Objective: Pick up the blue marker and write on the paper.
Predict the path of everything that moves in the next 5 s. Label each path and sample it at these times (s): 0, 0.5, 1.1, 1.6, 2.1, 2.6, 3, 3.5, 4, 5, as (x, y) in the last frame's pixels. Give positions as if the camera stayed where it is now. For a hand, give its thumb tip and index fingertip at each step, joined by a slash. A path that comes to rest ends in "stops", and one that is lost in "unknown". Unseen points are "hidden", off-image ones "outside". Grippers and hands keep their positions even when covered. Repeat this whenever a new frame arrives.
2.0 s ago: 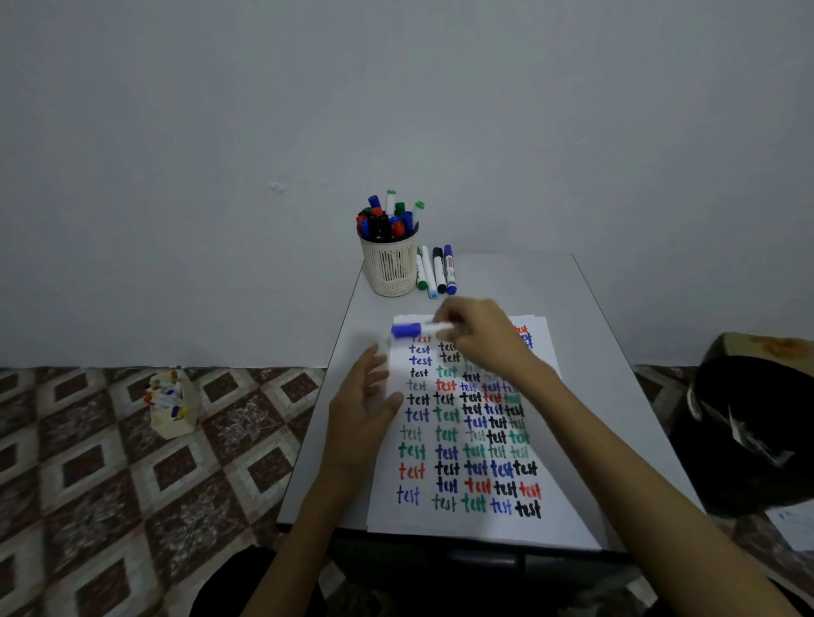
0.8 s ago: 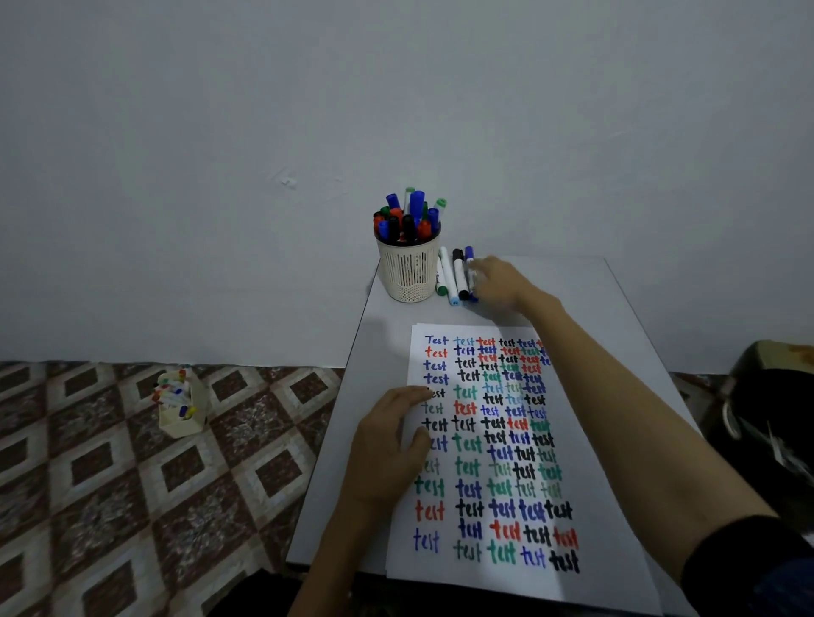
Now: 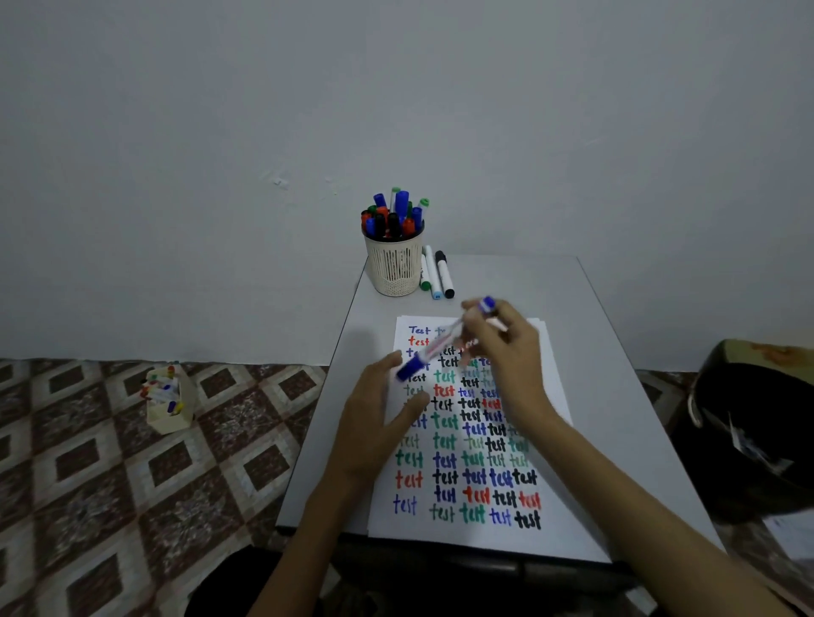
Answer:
blue-capped white marker with printed label: (445, 340) (462, 385) (566, 318) (563, 317) (562, 317) (557, 316) (562, 317) (567, 317) (559, 313) (511, 376)
left hand: (424, 392)/(407, 357) (428, 408)/(437, 390) (439, 423)/(444, 395) (436, 422)/(442, 405) (436, 422)/(442, 405) (437, 422)/(442, 405) (436, 423)/(441, 403) (437, 423)/(442, 404) (436, 423)/(441, 405) (417, 404)/(416, 382)
right hand: (470, 315)/(461, 312) (427, 387)/(429, 399) (527, 307)/(529, 306) (520, 337)/(539, 333) (524, 337)/(538, 333) (522, 337)/(537, 334) (527, 336)/(539, 331) (529, 335)/(545, 332) (529, 335)/(542, 332) (499, 354)/(512, 370)

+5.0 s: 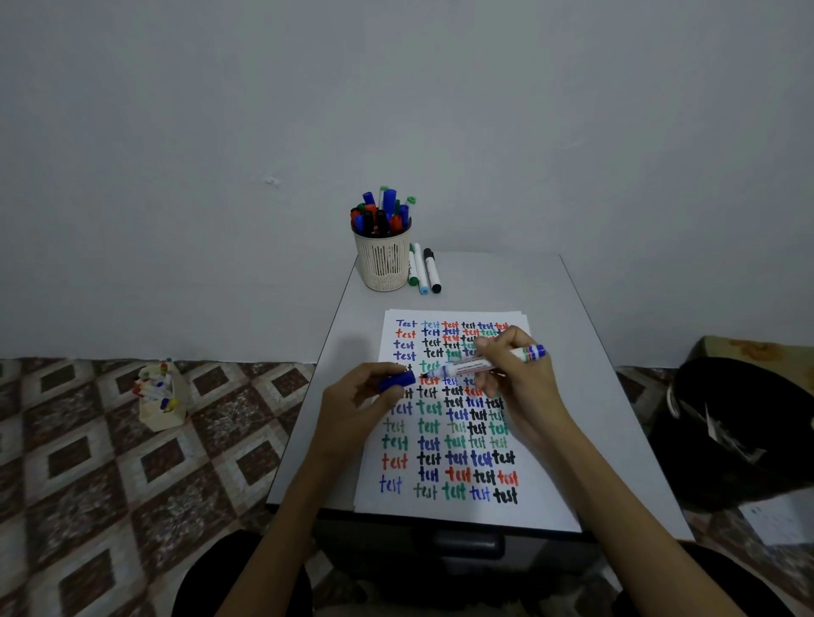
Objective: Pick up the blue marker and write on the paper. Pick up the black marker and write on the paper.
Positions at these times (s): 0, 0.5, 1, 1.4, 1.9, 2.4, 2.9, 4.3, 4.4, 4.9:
blue-capped white marker with printed label: (490, 363) (452, 378) (439, 388) (437, 390) (432, 214) (390, 194) stops
black-capped white marker: (432, 270) (432, 270) (432, 270) (432, 270) (432, 270) (432, 270) (430, 266) (445, 375) stops
left hand: (402, 388)/(401, 369) (392, 386)/(402, 376) (390, 383)/(400, 382) (398, 380)/(401, 375) (385, 380)/(384, 349) (389, 382)/(384, 353) (391, 386)/(387, 357) (423, 396)/(430, 387) (422, 396)/(428, 386) (419, 391)/(427, 382)
right hand: (478, 341)/(490, 356) (453, 386)/(453, 374) (417, 387)/(416, 386) (426, 389)/(420, 397) (432, 207)/(424, 152) (393, 182)/(391, 167) (429, 292)/(422, 274) (422, 382)/(424, 385) (421, 380)/(420, 386) (423, 380)/(423, 377)

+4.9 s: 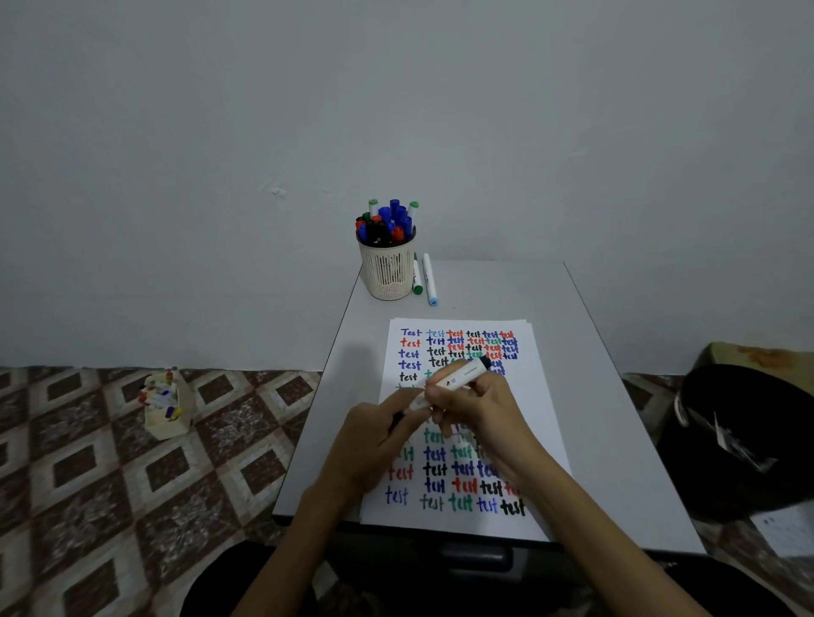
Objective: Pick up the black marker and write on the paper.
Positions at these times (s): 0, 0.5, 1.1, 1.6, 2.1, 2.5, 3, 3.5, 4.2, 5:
black-capped white marker: (448, 384) (547, 327) (546, 332) (544, 332) (541, 330) (547, 329) (547, 330) (547, 329) (549, 329) (482, 383)
left hand: (424, 402)/(432, 392) (428, 411)/(431, 397) (428, 413)/(429, 400) (427, 412)/(430, 399) (427, 412)/(430, 400) (428, 413)/(429, 400) (427, 412)/(429, 399) (428, 411)/(429, 400) (412, 419)/(423, 387) (415, 410)/(412, 389)
right hand: (429, 391)/(428, 387) (512, 323)/(521, 321) (507, 339)/(525, 343) (509, 336)/(522, 343) (511, 340)/(525, 344) (515, 339)/(531, 342) (516, 341)/(533, 341) (518, 338)/(530, 339) (528, 318)/(528, 320) (475, 386)/(480, 377)

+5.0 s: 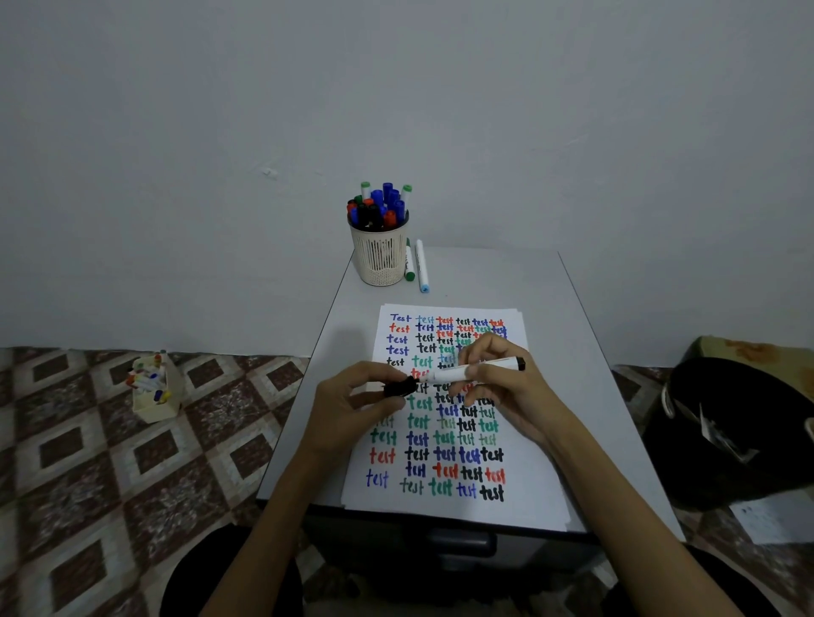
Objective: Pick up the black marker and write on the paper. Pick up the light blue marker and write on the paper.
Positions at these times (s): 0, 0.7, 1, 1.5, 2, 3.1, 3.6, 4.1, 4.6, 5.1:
black-capped white marker: (471, 370) (422, 382) (425, 384) (404, 252) (373, 154) (381, 189) stops
white marker with light blue end: (422, 266) (422, 266) (422, 266) (422, 266) (422, 266) (450, 257) (439, 362) (460, 380) (558, 329) (542, 314)
left hand: (403, 397)/(401, 375) (386, 393)/(387, 373) (386, 392)/(389, 373) (379, 374)/(367, 338) (387, 375)/(387, 350) (388, 380)/(387, 355) (415, 384)/(407, 356) (422, 400)/(429, 384) (424, 406)/(421, 360) (421, 406)/(418, 376)
right hand: (464, 374)/(469, 364) (422, 383)/(419, 375) (422, 384)/(421, 380) (412, 267)/(379, 223) (380, 161)/(381, 117) (463, 254)/(466, 251) (475, 336)/(460, 337) (427, 386)/(429, 381) (521, 309)/(525, 309) (499, 336)/(515, 333)

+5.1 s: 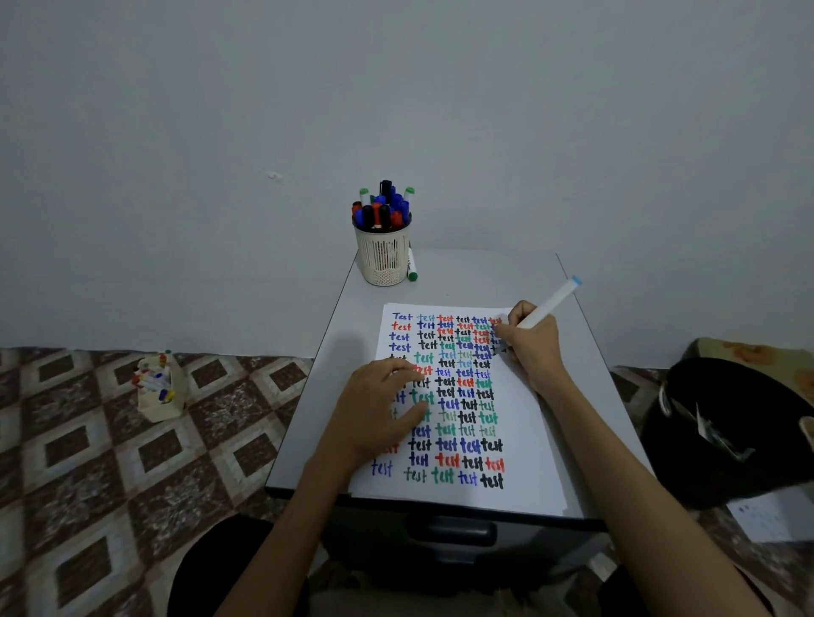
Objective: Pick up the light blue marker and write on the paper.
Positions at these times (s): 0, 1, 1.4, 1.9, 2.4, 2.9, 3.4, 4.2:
white marker with light blue end: (541, 312) (536, 313) (540, 315) (541, 313) (546, 314) (560, 315) (552, 328) (473, 367)
left hand: (424, 400)/(421, 372) (424, 401)/(420, 371) (425, 401)/(421, 372) (425, 399)/(420, 371) (425, 401)/(421, 371) (425, 400)/(420, 371) (392, 384)/(397, 360) (398, 383)/(402, 367)
right hand: (499, 334)/(514, 330) (499, 335)/(512, 333) (501, 333)/(515, 331) (504, 331)/(518, 330) (510, 327)/(522, 329) (515, 326)/(529, 328) (502, 312)/(517, 316) (452, 372)/(458, 361)

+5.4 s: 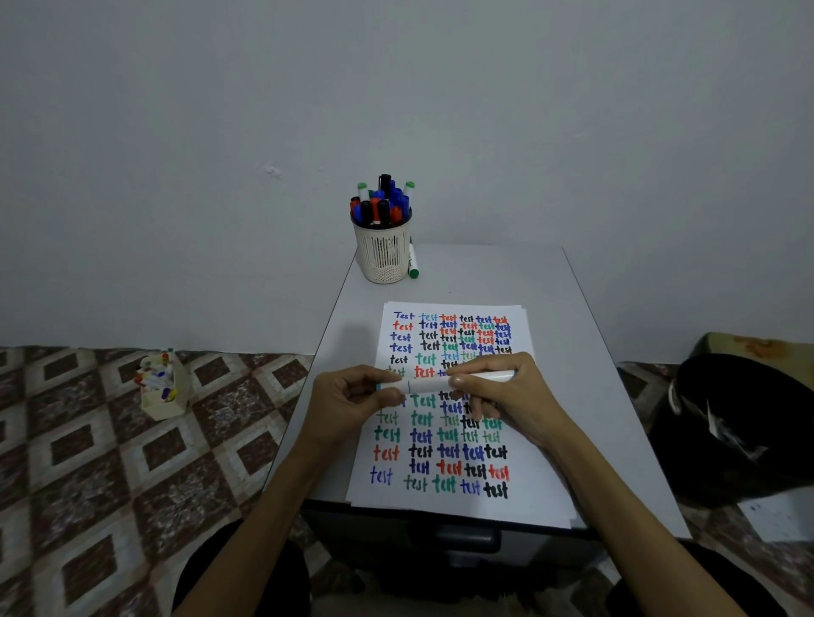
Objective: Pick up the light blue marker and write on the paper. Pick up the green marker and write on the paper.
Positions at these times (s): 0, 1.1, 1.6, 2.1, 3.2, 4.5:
white marker with light blue end: (452, 380) (398, 120) (377, 174) (383, 177) stops
white marker with green end: (412, 261) (412, 261) (412, 261) (412, 261) (440, 369) (522, 351)
left hand: (398, 396)/(399, 377) (398, 368)/(387, 337) (396, 367)/(387, 337) (397, 369)/(388, 338) (415, 387)/(425, 362) (432, 396)/(431, 371)
right hand: (456, 377)/(448, 370) (404, 144)/(406, 43) (377, 165)/(374, 150) (405, 279)/(411, 247) (463, 349)/(457, 356) (499, 338)/(505, 340)

